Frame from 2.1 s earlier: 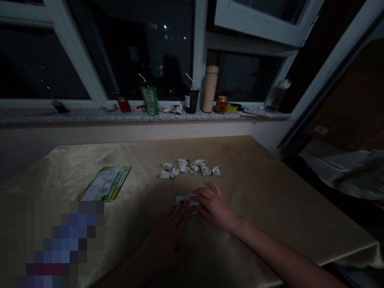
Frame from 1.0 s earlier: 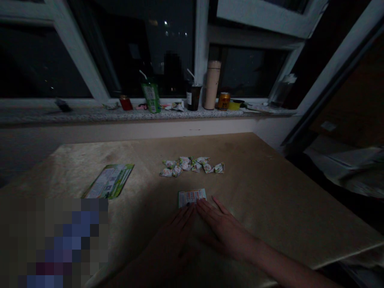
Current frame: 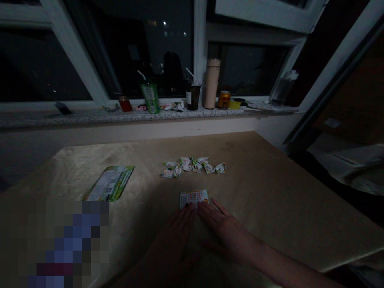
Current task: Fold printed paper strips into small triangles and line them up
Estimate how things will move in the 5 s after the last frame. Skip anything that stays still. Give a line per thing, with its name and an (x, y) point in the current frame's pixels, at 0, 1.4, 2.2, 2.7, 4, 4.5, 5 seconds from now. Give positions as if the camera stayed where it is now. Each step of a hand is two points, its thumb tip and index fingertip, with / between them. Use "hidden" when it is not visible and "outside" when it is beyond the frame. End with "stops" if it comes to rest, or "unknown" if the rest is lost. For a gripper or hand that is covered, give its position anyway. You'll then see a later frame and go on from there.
left hand: (194, 254)/(197, 212) (193, 246)/(194, 213) (192, 243)/(194, 211) (193, 245)/(193, 211) (187, 226)/(186, 202) (189, 227)/(192, 203) (190, 225)/(193, 205)
right hand: (207, 246)/(196, 212) (205, 229)/(195, 208) (201, 228)/(192, 209) (208, 226)/(197, 209) (211, 224)/(202, 215) (213, 237)/(199, 213) (205, 215)/(196, 200)

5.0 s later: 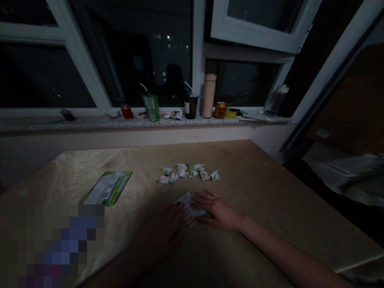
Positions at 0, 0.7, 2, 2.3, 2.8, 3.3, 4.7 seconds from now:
small printed paper sheet: (190, 208) (192, 207) (191, 202) stops
left hand: (184, 232)/(188, 212) (182, 221)/(190, 220) (180, 235)/(185, 208) (180, 219)/(180, 198) (194, 240)/(193, 207) (192, 237)/(192, 206) (192, 235)/(193, 206)
right hand: (199, 221)/(191, 207) (199, 225)/(194, 209) (195, 195)/(198, 201) stops

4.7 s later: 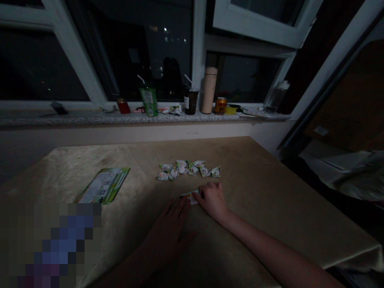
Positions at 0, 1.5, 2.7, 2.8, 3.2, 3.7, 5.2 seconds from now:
left hand: (193, 232)/(193, 203) (194, 235)/(193, 204) (194, 236)/(193, 205) (192, 235)/(193, 205) (187, 235)/(193, 206) (189, 252)/(193, 205) (179, 218)/(184, 205)
right hand: (195, 193)/(201, 199) (194, 217)/(187, 200) (200, 224)/(191, 209) (199, 221)/(191, 210) (197, 221)/(190, 209) (196, 220)/(191, 206) (196, 226)/(187, 210)

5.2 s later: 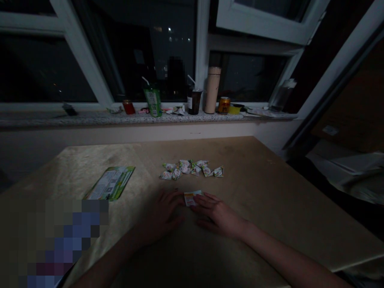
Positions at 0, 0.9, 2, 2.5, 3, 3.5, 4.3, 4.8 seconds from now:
left hand: (182, 216)/(186, 203) (176, 225)/(189, 206) (178, 229)/(190, 205) (183, 232)/(191, 207) (180, 230)/(190, 208) (183, 224)/(190, 209) (176, 223)/(185, 206) (174, 218)/(179, 218)

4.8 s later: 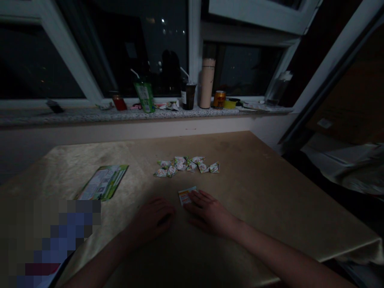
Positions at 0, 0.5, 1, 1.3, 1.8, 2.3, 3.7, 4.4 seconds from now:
left hand: (170, 216)/(175, 216) (175, 214)/(183, 202) (174, 220)/(186, 205) (175, 220)/(187, 207) (175, 221)/(186, 209) (179, 205)/(181, 191) (180, 219)/(190, 202) (180, 225)/(183, 198)
right hand: (191, 222)/(184, 207) (191, 221)/(184, 207) (191, 220)/(185, 204) (193, 219)/(188, 202) (199, 207)/(194, 204) (198, 205)/(193, 202) (192, 198)/(193, 199) (194, 203)/(185, 192)

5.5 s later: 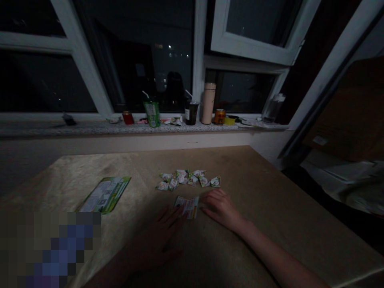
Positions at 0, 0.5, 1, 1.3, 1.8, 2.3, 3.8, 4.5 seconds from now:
right hand: (203, 208)/(203, 206) (196, 221)/(193, 217) (195, 216)/(195, 215) (192, 210)/(198, 210) (191, 205)/(198, 208) stops

